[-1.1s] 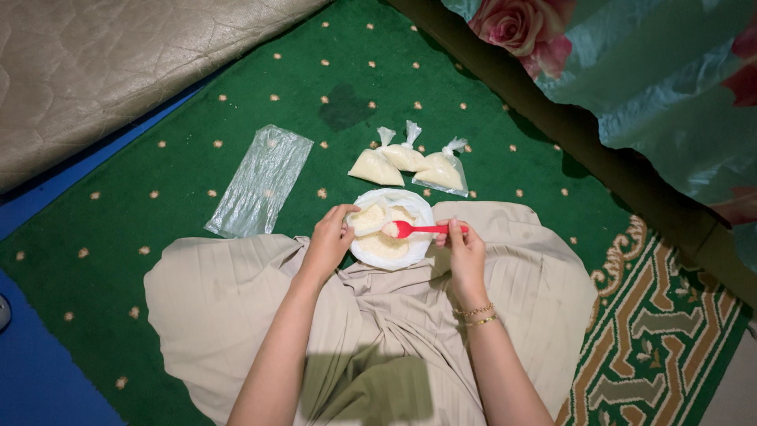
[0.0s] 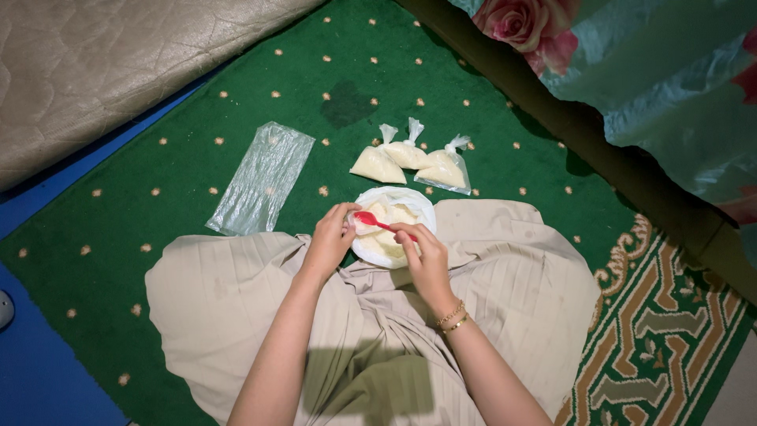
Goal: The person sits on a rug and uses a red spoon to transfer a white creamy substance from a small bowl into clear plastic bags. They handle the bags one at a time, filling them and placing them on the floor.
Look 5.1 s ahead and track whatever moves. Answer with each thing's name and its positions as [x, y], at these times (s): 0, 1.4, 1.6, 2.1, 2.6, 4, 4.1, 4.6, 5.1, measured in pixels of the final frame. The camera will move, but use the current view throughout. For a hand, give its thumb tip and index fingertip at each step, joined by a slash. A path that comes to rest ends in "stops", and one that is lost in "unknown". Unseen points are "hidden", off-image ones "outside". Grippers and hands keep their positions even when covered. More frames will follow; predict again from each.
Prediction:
red plastic spoon: [384, 226] [424, 230] [419, 228] [424, 233] [425, 229] [383, 231] [380, 232] [417, 226] [424, 237]
right hand: [401, 234]/[394, 227] [445, 225]/[436, 227] [436, 227]/[428, 226] [445, 225]/[432, 230] [455, 221]/[440, 225] [402, 231]/[394, 228] [396, 235]/[389, 231] [443, 224]/[431, 224] [437, 232]/[433, 234]

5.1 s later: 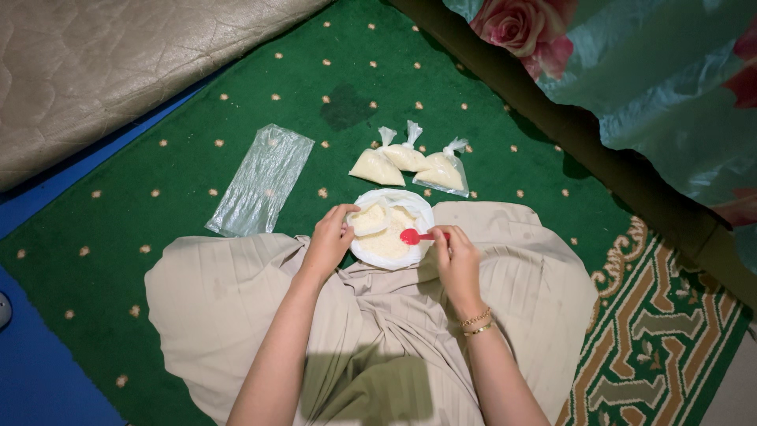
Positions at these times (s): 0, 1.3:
right hand: [437, 231]/[433, 234] [451, 218]/[438, 221]

